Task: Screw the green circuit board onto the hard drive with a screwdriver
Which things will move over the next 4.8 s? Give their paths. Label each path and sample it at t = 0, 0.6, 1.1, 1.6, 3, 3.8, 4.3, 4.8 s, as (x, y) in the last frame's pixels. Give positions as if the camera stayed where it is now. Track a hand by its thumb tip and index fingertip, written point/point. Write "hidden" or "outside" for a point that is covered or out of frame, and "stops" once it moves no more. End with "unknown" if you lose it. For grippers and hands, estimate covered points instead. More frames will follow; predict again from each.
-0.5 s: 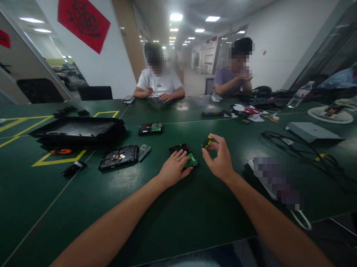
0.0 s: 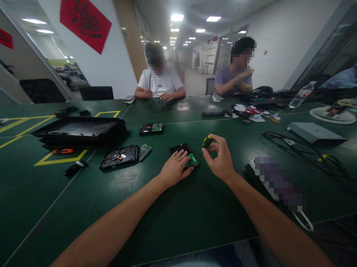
yellow and black screwdriver: (206, 142) (207, 143) (207, 143) (207, 142) (208, 144) (216, 142) (215, 145) (214, 147)
right hand: (205, 149)/(210, 134) (205, 149)/(209, 134) (205, 149)/(211, 134) (204, 149)/(211, 135) (204, 150)/(209, 134) (212, 145)/(218, 129) (212, 145)/(215, 131) (211, 146)/(213, 133)

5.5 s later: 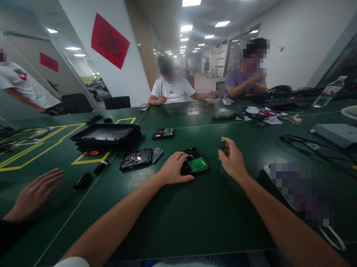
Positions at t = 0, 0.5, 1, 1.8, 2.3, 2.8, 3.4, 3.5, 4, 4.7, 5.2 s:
yellow and black screwdriver: (223, 151) (222, 151) (221, 166) (220, 167) (220, 168) (224, 174) hidden hidden hidden hidden hidden
black hard drive with green board attached: (194, 162) (191, 166) (169, 183) (152, 197) (124, 200) (99, 202) (93, 207) stops
black hard drive with bare underside: (136, 159) (136, 159) (136, 159) (136, 159) (136, 159) (136, 159) (136, 159) (136, 159) (139, 157) (170, 150) (191, 149)
small green circuit board: (157, 155) (157, 155) (157, 155) (157, 155) (157, 155) (157, 155) (156, 154) (156, 154) (171, 156) (211, 153) (224, 153)
left hand: (193, 179)/(191, 155) (192, 184)/(188, 160) (172, 201)/(163, 176) (144, 217)/(148, 177) (128, 207)/(111, 189) (110, 198)/(84, 199) (128, 185)/(117, 176) (139, 175)/(129, 165) (146, 159)/(140, 154) (175, 153)/(170, 147) (198, 153)/(192, 146)
right hand: (220, 149)/(222, 137) (218, 150)/(221, 139) (212, 152)/(214, 148) (210, 154)/(212, 149) (209, 154)/(211, 149) (206, 156)/(203, 152) (157, 160)/(157, 152) (157, 160)/(157, 153) (172, 160)/(174, 155) (207, 155)/(211, 154) (224, 152)/(229, 149)

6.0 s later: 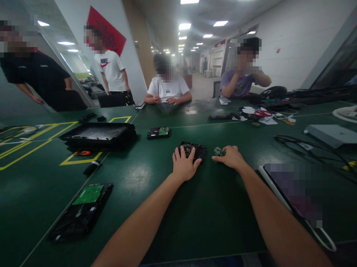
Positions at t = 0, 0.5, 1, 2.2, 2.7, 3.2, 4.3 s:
yellow and black screwdriver: hidden hidden (236, 168) (232, 163) stops
left hand: (200, 158)/(194, 148) (183, 153)/(177, 144) (175, 150)/(174, 148) (183, 158)/(180, 168) (185, 157)/(183, 169) (185, 160)/(187, 164) (199, 169)/(198, 159)
right hand: (213, 157)/(223, 150) (217, 153)/(225, 147) (221, 152)/(222, 151) (222, 147)/(227, 148) stops

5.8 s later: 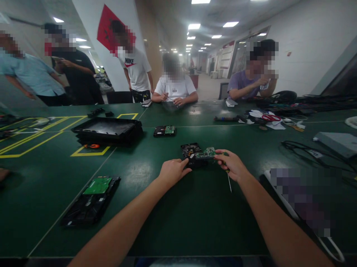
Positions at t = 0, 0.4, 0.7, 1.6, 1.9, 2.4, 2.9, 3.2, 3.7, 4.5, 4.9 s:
yellow and black screwdriver: (228, 171) (216, 177) (216, 176) (209, 165) (208, 166) stops
small green circuit board: (205, 154) (193, 161) stops
left hand: (191, 169)/(189, 161) (188, 171)/(185, 162) (186, 170)/(184, 165) (186, 168)/(182, 163) stops
right hand: (215, 156)/(215, 151) (202, 162)/(203, 157) (201, 165)/(202, 160) (200, 168)/(201, 159) (201, 169)/(201, 158) stops

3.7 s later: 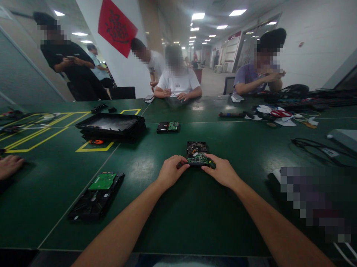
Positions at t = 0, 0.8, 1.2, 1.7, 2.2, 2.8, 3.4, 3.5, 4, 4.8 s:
yellow and black screwdriver: (212, 165) (213, 165) (212, 165) (214, 161) (215, 163) (227, 159) (226, 155) (225, 154) (232, 153) (221, 160)
small green circuit board: (199, 159) (199, 160) (198, 160) (198, 159) (198, 159) (199, 159) (199, 159) (199, 159) (199, 159) (190, 148)
left hand: (189, 165)/(188, 162) (190, 166)/(189, 162) (189, 165)/(187, 162) (182, 159)/(184, 161) (186, 160)/(188, 161) (185, 161)/(186, 163) (187, 161)/(188, 163) (187, 162)/(188, 162) (192, 166)/(194, 162) (187, 155)/(186, 154)
right hand: (203, 166)/(205, 154) (203, 166)/(204, 154) (204, 166)/(203, 154) (206, 166)/(208, 152) (207, 168)/(208, 157) (221, 160)/(221, 158) (221, 155)/(222, 155) (220, 153)/(221, 154) (228, 151)/(228, 152) (209, 158)/(210, 161)

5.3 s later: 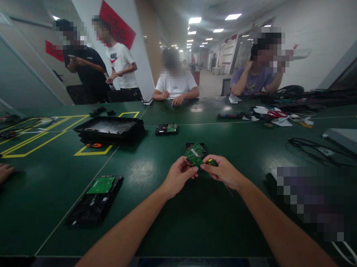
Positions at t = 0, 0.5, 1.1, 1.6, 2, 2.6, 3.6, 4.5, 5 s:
yellow and black screwdriver: (214, 164) (223, 168) (223, 172) (221, 175) (220, 173) (223, 173) (220, 175) (216, 167) (215, 165)
small green circuit board: (195, 155) (200, 156) (197, 160) stops
left hand: (199, 168)/(194, 164) (181, 156)/(181, 156) (182, 160)/(183, 159) (181, 156)/(179, 160) (181, 157)/(180, 161) (186, 163)/(184, 160) (186, 166)/(185, 162) (179, 158)/(184, 159) (177, 157)/(183, 160)
right hand: (200, 166)/(203, 165) (208, 157)/(209, 159) (206, 159)/(207, 161) (204, 161)/(205, 164) (205, 165)/(204, 158) (208, 160)/(208, 155) (205, 161)/(205, 156) (203, 167)/(204, 156) (205, 167)/(205, 158)

